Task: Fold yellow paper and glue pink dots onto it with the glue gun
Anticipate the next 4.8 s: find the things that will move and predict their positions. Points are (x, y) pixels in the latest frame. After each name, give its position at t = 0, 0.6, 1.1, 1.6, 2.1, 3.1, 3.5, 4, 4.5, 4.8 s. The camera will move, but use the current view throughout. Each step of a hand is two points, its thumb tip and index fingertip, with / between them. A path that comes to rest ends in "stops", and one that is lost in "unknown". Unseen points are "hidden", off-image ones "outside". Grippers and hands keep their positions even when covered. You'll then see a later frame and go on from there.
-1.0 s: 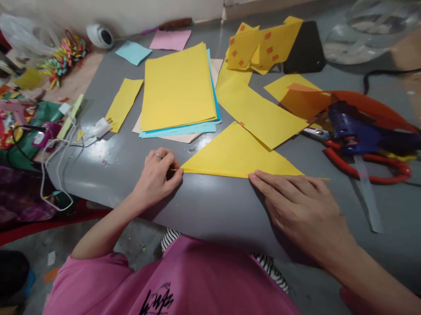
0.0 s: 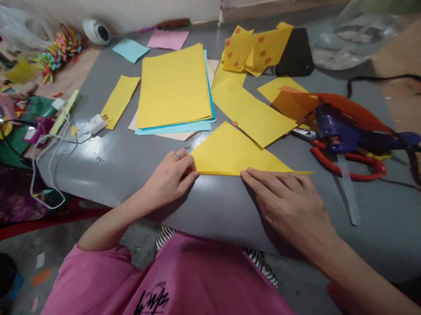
folded yellow paper triangle: (228, 153) (226, 154) (227, 154) (226, 154) (226, 154) (233, 148) (219, 151) stops
left hand: (196, 170)/(192, 175) (175, 169)/(169, 174) (184, 179)/(206, 170) (187, 182)/(206, 170) (194, 189)/(215, 173) (235, 197)/(226, 168) (227, 204)/(213, 167) (220, 203)/(211, 170) (219, 205)/(216, 167) (216, 201)/(211, 167)
right hand: (260, 188)/(241, 175) (259, 187)/(240, 174) (259, 186)/(241, 174) (258, 186)/(242, 174) (251, 188)/(240, 173) (234, 185)/(231, 168) (255, 189)/(254, 169) (215, 204)/(216, 175) (243, 218)/(249, 171) (261, 211)/(276, 166)

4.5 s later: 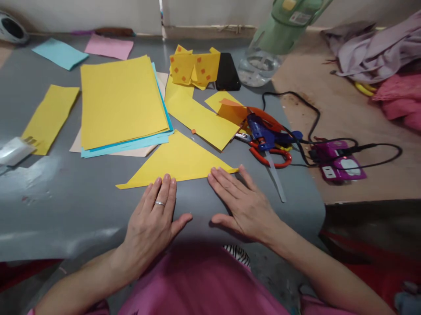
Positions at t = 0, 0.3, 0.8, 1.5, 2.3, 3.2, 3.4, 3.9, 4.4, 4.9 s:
left hand: (189, 212)/(179, 178) (184, 210)/(174, 178) (127, 200)/(119, 178) (165, 179)/(167, 184) (156, 169)/(148, 171) (200, 208)/(194, 173) (199, 207)/(193, 174) (197, 206)/(193, 175) (169, 210)/(156, 175) (134, 180)/(139, 175)
right hand: (210, 220)/(208, 175) (223, 208)/(227, 167) (222, 196)/(222, 167) (202, 175)/(205, 173) (203, 166)/(210, 167) (208, 166)/(214, 167) (218, 165)/(226, 168) (199, 200)/(189, 178) (211, 198)/(214, 168) (214, 186)/(208, 166)

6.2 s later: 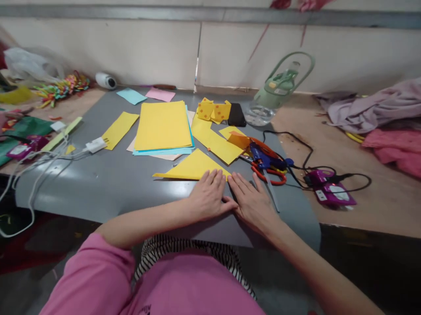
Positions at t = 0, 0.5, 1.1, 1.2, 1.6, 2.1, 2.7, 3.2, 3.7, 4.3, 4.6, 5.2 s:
folded yellow paper triangle: (195, 165) (199, 167) (207, 163) (206, 163) (206, 162) (208, 157) (206, 159) (212, 159) (207, 140) (210, 147) (212, 151) (224, 173)
red and yellow scissors: (265, 174) (265, 174) (255, 163) (255, 163) (270, 155) (276, 152) stops
blue glue gun: (265, 160) (265, 160) (259, 156) (260, 156) (275, 150) (272, 143) stops
orange paper sheet: (249, 143) (249, 143) (250, 143) (251, 142) (259, 134) (258, 129) stops
wide yellow paper strip: (220, 146) (220, 146) (220, 146) (220, 146) (220, 146) (216, 133) (232, 131) stops
left hand: (234, 204)/(223, 174) (181, 203)/(171, 175) (210, 186)/(212, 167) (208, 186)/(211, 168) (208, 185)/(210, 167) (206, 168)/(204, 168) (203, 173)/(202, 176) (210, 169)/(201, 173) (204, 141)/(208, 151) (210, 152)/(210, 161) (213, 164)/(213, 171) (214, 184)/(209, 189)
right hand: (224, 195)/(226, 176) (223, 192)/(227, 176) (257, 167)/(265, 159) (258, 167)/(265, 162) (270, 155)/(281, 152) (227, 148)/(231, 145) (218, 178)/(218, 175) (232, 172)/(237, 183) (228, 150)/(215, 144) (213, 157)/(210, 158) (210, 157)/(212, 158) (216, 149)/(221, 159)

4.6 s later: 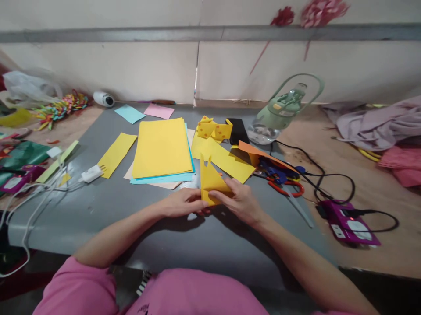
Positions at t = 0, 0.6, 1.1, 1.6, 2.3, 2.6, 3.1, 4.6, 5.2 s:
folded yellow paper triangle: (212, 183) (226, 212) (230, 218) (229, 215) (228, 213) (211, 191) (208, 176) (208, 178) (212, 182)
left hand: (213, 203)/(214, 206) (215, 224)/(209, 228) (215, 218)/(203, 226) (222, 222)/(217, 229) (220, 212)/(216, 220) (206, 190)/(207, 195) (200, 175)/(200, 175) (201, 175)/(199, 178) (203, 181)/(191, 181)
right hand: (210, 191)/(213, 189) (216, 188)/(222, 195) (215, 190)/(226, 196) (217, 188)/(227, 192) (219, 183)/(228, 188) (209, 202)/(213, 195) (225, 178)/(228, 172) (210, 194)/(210, 182) (205, 195)/(205, 191)

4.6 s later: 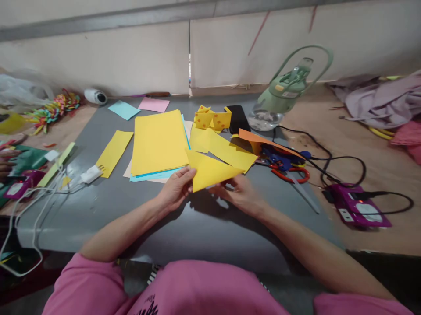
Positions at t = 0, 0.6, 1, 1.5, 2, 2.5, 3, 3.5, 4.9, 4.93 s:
folded yellow paper triangle: (207, 171) (211, 175) (215, 171) (209, 162) (208, 159) (203, 176) (206, 164) (203, 165) (193, 159) (193, 158)
red and yellow scissors: (286, 173) (286, 173) (286, 173) (286, 173) (286, 173) (286, 173) (286, 173) (286, 171) (249, 200) (251, 203)
left hand: (200, 168)/(198, 171) (201, 174)/(190, 175) (212, 186)/(208, 188) (209, 181)/(203, 186) (204, 179)/(203, 170) (192, 161)/(194, 163) (196, 170)/(203, 171) (192, 170)/(201, 172) (189, 165)/(195, 163) (190, 164)/(195, 164)
right hand: (210, 187)/(210, 175) (205, 188)/(206, 183) (210, 183)/(210, 177) (270, 141)/(255, 150) (235, 163)/(227, 155) (218, 181)/(213, 171) (233, 178)/(231, 179) (283, 177)/(279, 177) (267, 210)/(256, 202) (269, 213)/(259, 206)

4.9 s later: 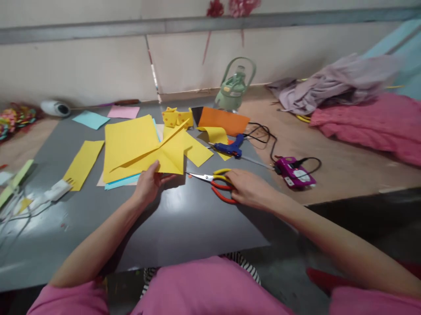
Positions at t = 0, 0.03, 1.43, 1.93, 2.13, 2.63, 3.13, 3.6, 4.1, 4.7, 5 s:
red and yellow scissors: (218, 183) (220, 185) (195, 196) (196, 197) (196, 197) (197, 197) (194, 197) (195, 197) (193, 194) stops
left hand: (162, 160)/(168, 159) (163, 160)/(168, 159) (164, 167)/(151, 178) unknown
right hand: (234, 188)/(225, 184) (236, 191)/(228, 187) (204, 202)/(203, 207) (206, 202)/(201, 205) (206, 202)/(200, 205) (205, 202)/(203, 207) (201, 202)/(205, 207) (201, 202)/(205, 207) (198, 199)/(202, 205) stops

